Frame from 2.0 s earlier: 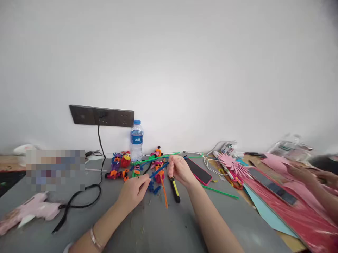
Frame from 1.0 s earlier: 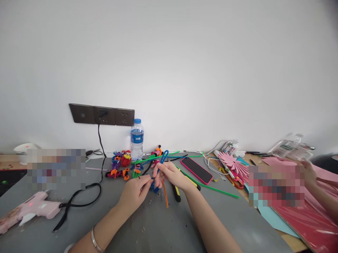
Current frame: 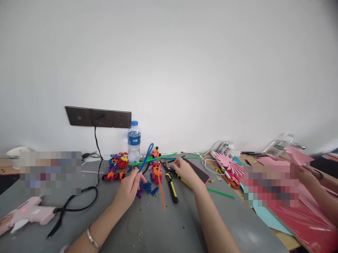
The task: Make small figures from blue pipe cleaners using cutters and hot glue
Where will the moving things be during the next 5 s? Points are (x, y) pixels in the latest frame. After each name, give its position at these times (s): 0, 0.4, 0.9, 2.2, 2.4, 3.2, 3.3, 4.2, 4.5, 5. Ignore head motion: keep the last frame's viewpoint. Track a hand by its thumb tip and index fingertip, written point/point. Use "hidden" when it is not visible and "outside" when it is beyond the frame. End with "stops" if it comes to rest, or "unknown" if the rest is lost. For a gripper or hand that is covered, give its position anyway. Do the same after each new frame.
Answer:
yellow and black cutters: (172, 181) (172, 182) (186, 179) (167, 171) (167, 172) (164, 174) (164, 174) (180, 174) (175, 182) (177, 186)
blue pipe cleaner: (147, 157) (141, 157) (145, 158) (148, 158) (148, 159) (148, 161) (148, 161) (146, 159) (147, 159) (155, 166)
left hand: (140, 173)/(144, 181) (139, 172)/(142, 175) (139, 174)/(142, 171) (137, 173)/(141, 172) (137, 173)/(141, 171) (139, 173)/(141, 179) (139, 173)/(141, 179) (140, 173)/(143, 179) (138, 172)/(142, 174) (144, 176)/(144, 187)
right hand: (171, 161)/(174, 164) (166, 178)/(176, 166) (180, 161)/(181, 169) (168, 159)/(161, 167) (166, 167)/(160, 168) (158, 171)/(155, 164) (158, 171)/(155, 165) (169, 163)/(172, 157) (167, 175)/(173, 166) (152, 170)/(150, 169)

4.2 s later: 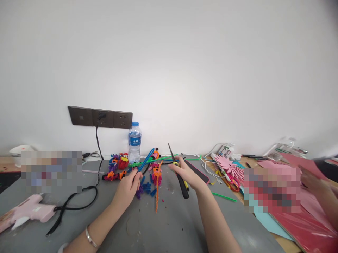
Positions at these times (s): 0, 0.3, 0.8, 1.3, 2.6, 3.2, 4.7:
yellow and black cutters: (180, 175) (174, 183) (180, 180) stops
blue pipe cleaner: (146, 160) (147, 160) (155, 167) (174, 158) (164, 165) (162, 168) (161, 175)
blue pipe cleaner: hidden hidden (148, 167) (155, 177) hidden hidden hidden
left hand: (140, 173)/(142, 180) (138, 172)/(142, 175) (144, 176)/(143, 187) (140, 176)/(144, 165) (144, 177)/(143, 176) (144, 175)/(143, 174) (145, 177)/(144, 177)
right hand: (169, 164)/(171, 159) (167, 176)/(173, 167) (152, 171)/(150, 169) (162, 158)/(170, 164) (153, 168)/(155, 167) (146, 174)/(150, 173) (146, 176)/(153, 177)

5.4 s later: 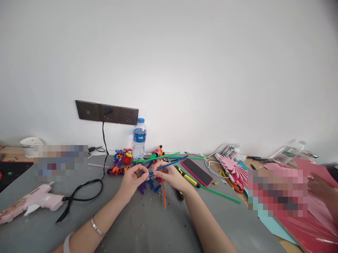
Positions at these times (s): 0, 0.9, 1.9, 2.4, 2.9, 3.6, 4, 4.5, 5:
blue pipe cleaner: (165, 166) (164, 169) (165, 172) (161, 168) (165, 166) (163, 168) (159, 167) (155, 175) (158, 171)
left hand: (150, 173)/(148, 173) (155, 180)/(152, 178) (153, 172)/(151, 176) (157, 183)/(152, 189) (153, 178)/(152, 177) (148, 172)/(149, 174) (146, 167)/(144, 167) (146, 167)/(144, 170) (152, 171)/(147, 180)
right hand: (154, 172)/(154, 173) (158, 182)/(156, 183) (152, 177)/(155, 178) (157, 179)/(156, 177) (158, 172)/(160, 170) (154, 170)/(157, 169) (153, 168)/(155, 169) (147, 174)/(150, 176) (153, 174)/(153, 175)

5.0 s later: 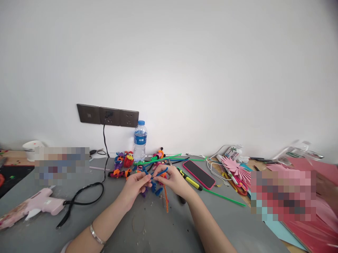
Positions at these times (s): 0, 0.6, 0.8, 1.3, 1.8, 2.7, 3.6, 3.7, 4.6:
left hand: (153, 174)/(148, 182) (154, 176)/(153, 180) (152, 173)/(148, 175) (153, 174)/(150, 178) (154, 176)/(150, 183) (158, 186)/(149, 195) (152, 182)/(153, 193) (152, 183)/(152, 193) (152, 175)/(150, 175)
right hand: (154, 177)/(154, 177) (155, 183)/(157, 182) (154, 178)/(156, 178) (153, 181)/(155, 181) (155, 178)/(155, 179) (155, 178)/(158, 177) (155, 176)/(159, 175) (154, 175)/(158, 175) (156, 172)/(159, 170)

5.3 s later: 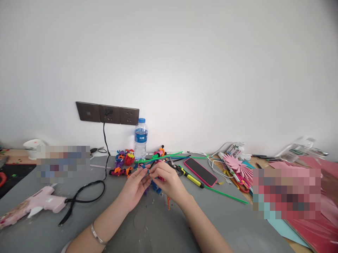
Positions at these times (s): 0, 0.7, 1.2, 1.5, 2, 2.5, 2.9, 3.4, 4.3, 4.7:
blue pipe cleaner: (149, 171) (149, 174) (149, 171) (150, 171) (157, 179) (157, 176) (158, 176) (156, 177) (151, 173) (163, 162)
left hand: (148, 169)/(148, 166) (148, 169)/(143, 172) (148, 169)/(144, 170) (152, 171)/(146, 171) (158, 179)/(152, 182) (158, 178)/(154, 181) (158, 179)/(156, 183) (156, 176)/(155, 180) (153, 174)/(151, 175) (145, 165)/(143, 167)
right hand: (153, 174)/(153, 182) (153, 174)/(154, 180) (154, 173)/(154, 175) (157, 173)/(157, 174) (157, 179)/(158, 177) (158, 178)/(157, 172) (157, 180)/(156, 176) (156, 175)/(157, 177) (154, 172)/(155, 178) (165, 161)/(162, 165)

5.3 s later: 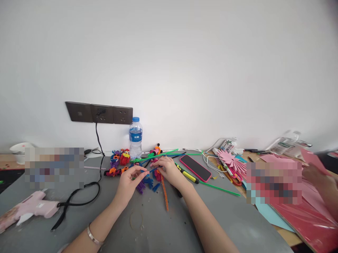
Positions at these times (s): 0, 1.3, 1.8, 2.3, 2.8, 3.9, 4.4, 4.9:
blue pipe cleaner: (151, 171) (146, 162) (146, 164) (147, 165) (154, 160) (162, 169) (164, 170) (165, 171)
left hand: (147, 172)/(146, 172) (139, 165)/(135, 160) (140, 166)/(137, 162) (140, 167)/(138, 165) (140, 166)/(137, 166) (146, 172)/(144, 170) (146, 173)/(146, 172) (146, 173)/(146, 172)
right hand: (160, 167)/(151, 167) (158, 162)/(155, 163) (158, 165)/(154, 167) (158, 165)/(155, 167) (161, 161)/(157, 157) (149, 169)/(153, 172) (148, 170)/(154, 172) (147, 172)/(153, 173)

